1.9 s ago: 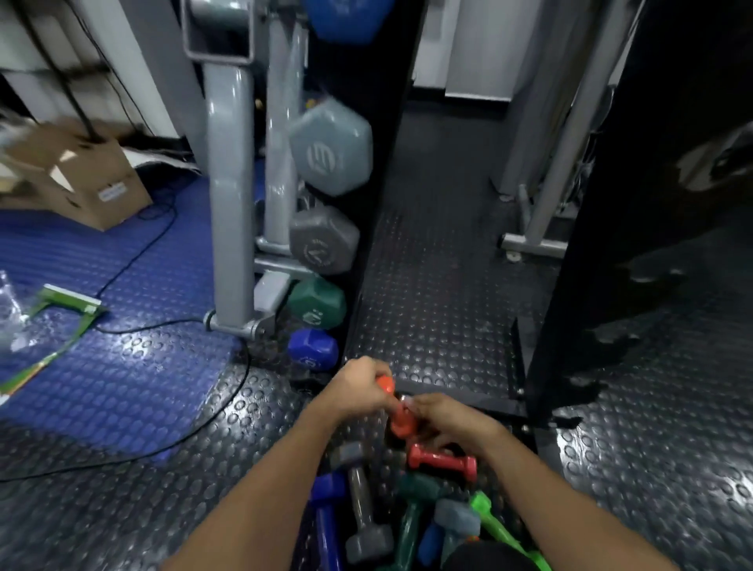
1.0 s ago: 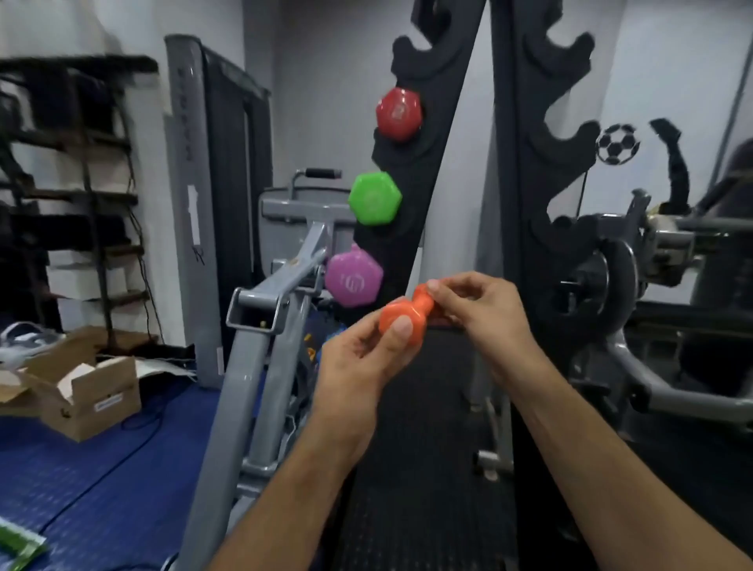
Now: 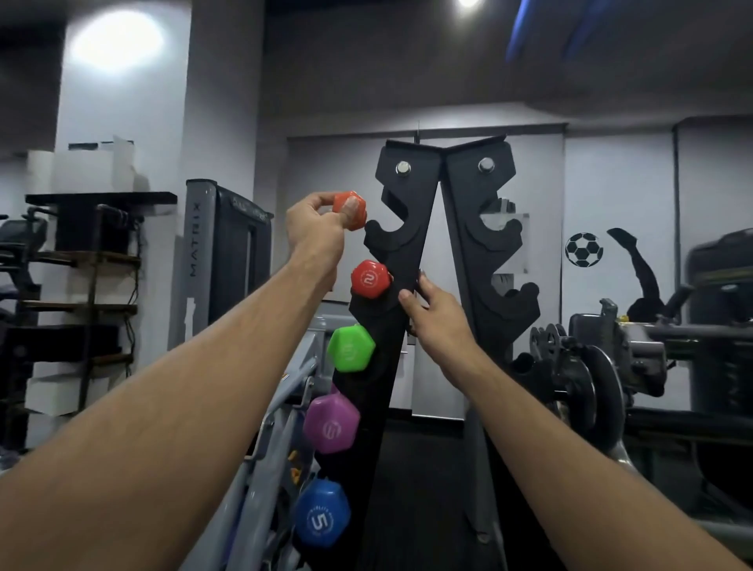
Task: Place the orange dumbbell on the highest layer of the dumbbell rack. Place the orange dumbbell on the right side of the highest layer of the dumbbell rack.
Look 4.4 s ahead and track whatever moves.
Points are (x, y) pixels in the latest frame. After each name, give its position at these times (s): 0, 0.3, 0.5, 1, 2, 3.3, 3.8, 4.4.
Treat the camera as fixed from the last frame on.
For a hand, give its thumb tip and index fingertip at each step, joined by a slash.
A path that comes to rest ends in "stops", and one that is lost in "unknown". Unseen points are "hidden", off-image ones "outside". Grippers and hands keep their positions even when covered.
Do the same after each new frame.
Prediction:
small orange dumbbell: (349, 210) (369, 209) (377, 208) (387, 216) hidden hidden hidden hidden
left hand: (357, 201)/(348, 198) (377, 204)/(366, 201) (384, 206)/(377, 204) (394, 215)/(382, 213) (418, 528)/(415, 510) outside outside outside
right hand: (399, 289)/(412, 268) (399, 287)/(414, 266) (401, 287)/(415, 266) (401, 290)/(412, 268) (449, 519)/(448, 482) outside outside outside

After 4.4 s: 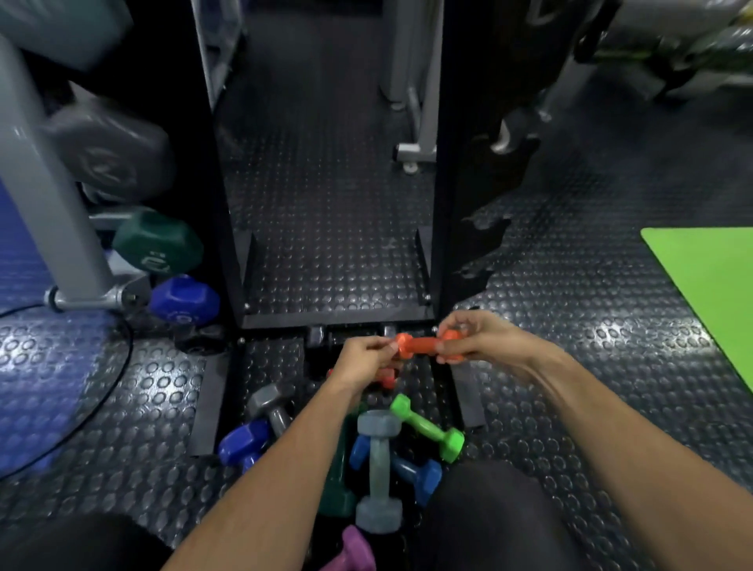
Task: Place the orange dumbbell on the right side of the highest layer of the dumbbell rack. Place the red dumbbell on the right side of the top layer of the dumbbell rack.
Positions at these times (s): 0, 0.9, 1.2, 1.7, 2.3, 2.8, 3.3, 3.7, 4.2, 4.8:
left hand: (395, 350)/(401, 348) outside unknown

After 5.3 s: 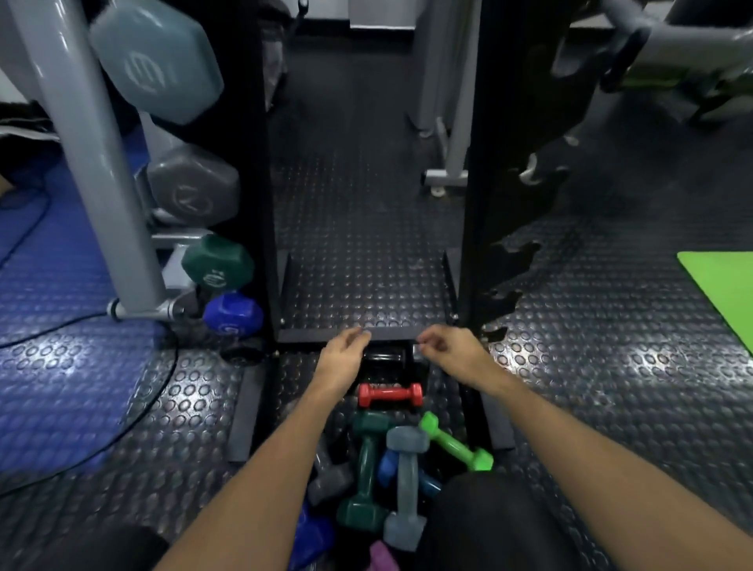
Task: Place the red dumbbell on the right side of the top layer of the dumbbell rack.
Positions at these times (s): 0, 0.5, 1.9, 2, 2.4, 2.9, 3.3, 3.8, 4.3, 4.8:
red dumbbell: (391, 394) (391, 388) outside hidden hidden hidden hidden hidden hidden hidden
left hand: (370, 333)/(366, 331) (369, 379)/(377, 391) (411, 92)/(441, 106) outside unknown
right hand: (421, 351)/(419, 345) (425, 398)/(419, 401) (550, 115)/(531, 89) outside unknown

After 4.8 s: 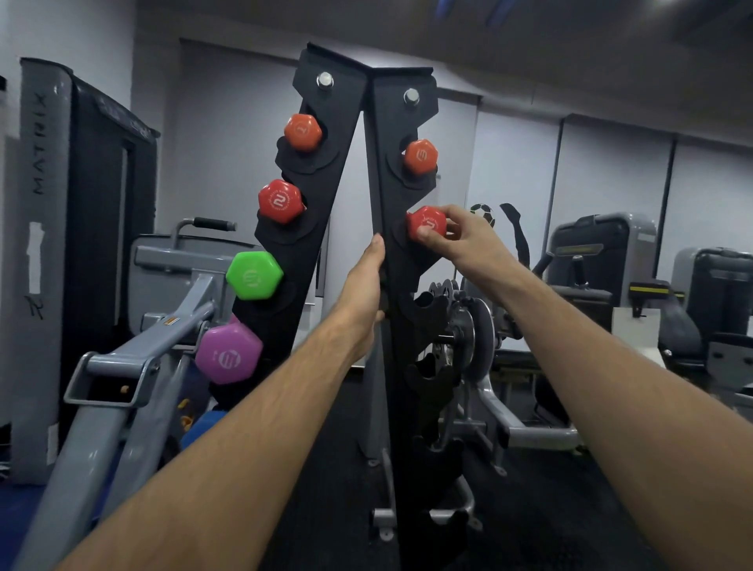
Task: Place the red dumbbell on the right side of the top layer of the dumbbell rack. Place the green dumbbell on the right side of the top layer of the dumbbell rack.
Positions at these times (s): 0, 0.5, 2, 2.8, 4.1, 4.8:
bright green dumbbell: hidden hidden outside outside (460, 277) (435, 291)
left hand: (379, 241)/(403, 245) (368, 404)/(374, 395) outside outside (399, 283)/(393, 281) (399, 284)/(400, 285)
right hand: (415, 234)/(420, 218) (420, 393)/(438, 355) outside outside (452, 279)/(460, 266) (423, 293)/(430, 280)

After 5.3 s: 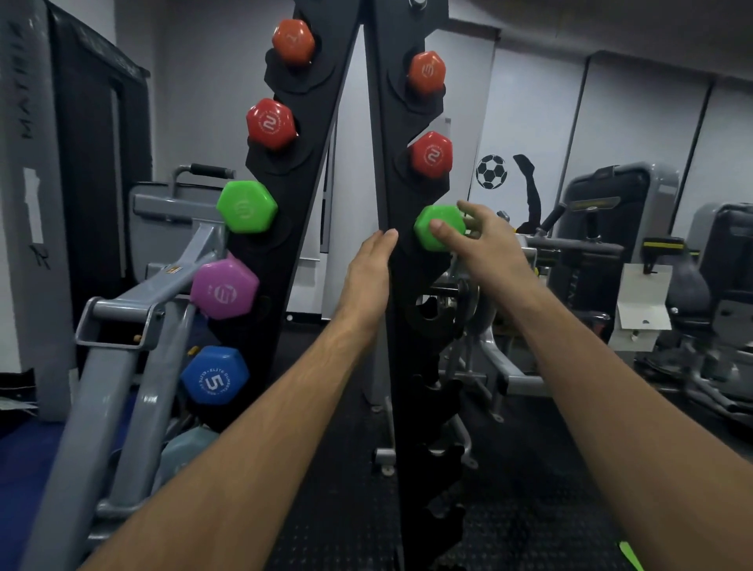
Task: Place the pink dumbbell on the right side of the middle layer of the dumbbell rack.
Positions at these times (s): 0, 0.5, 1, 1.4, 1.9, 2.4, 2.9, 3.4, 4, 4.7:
pink dumbbell: outside outside outside outside outside outside outside outside (375, 504) (514, 312)
left hand: (394, 231)/(393, 229) (331, 410)/(330, 387) outside outside outside outside outside outside (347, 485)/(353, 498) (386, 264)/(387, 261)
right hand: (430, 222)/(455, 201) (407, 430)/(412, 399) outside outside outside outside outside outside (401, 553)/(391, 503) (521, 380)/(536, 318)

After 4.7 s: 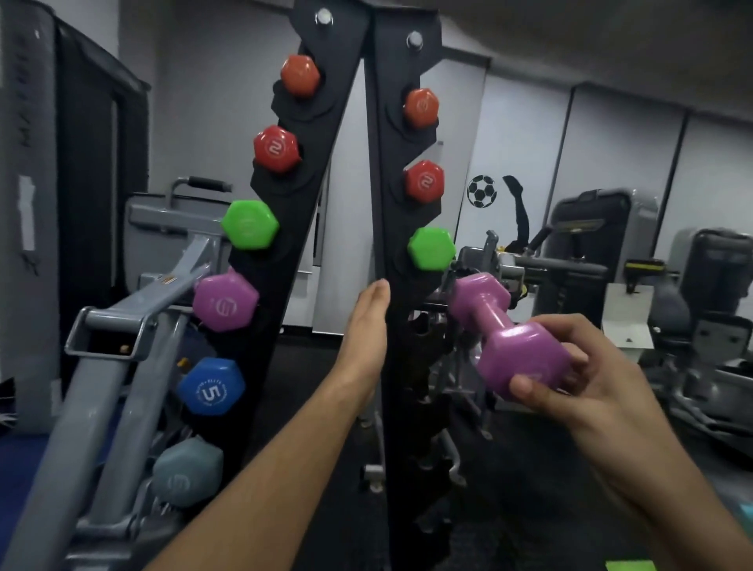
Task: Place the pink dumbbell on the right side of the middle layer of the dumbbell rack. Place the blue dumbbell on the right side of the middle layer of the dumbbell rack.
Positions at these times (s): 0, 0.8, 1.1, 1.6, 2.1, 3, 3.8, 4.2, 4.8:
pink dumbbell: (500, 330) (437, 313) (434, 319) (427, 333) hidden hidden hidden hidden hidden
left hand: (382, 281)/(382, 278) (382, 277)/(387, 282) (374, 286)/(385, 290) (336, 389)/(343, 390) outside outside outside outside outside
right hand: (505, 393)/(519, 336) (427, 324)/(439, 298) (422, 331)/(437, 305) (422, 393)/(432, 376) outside outside outside outside outside

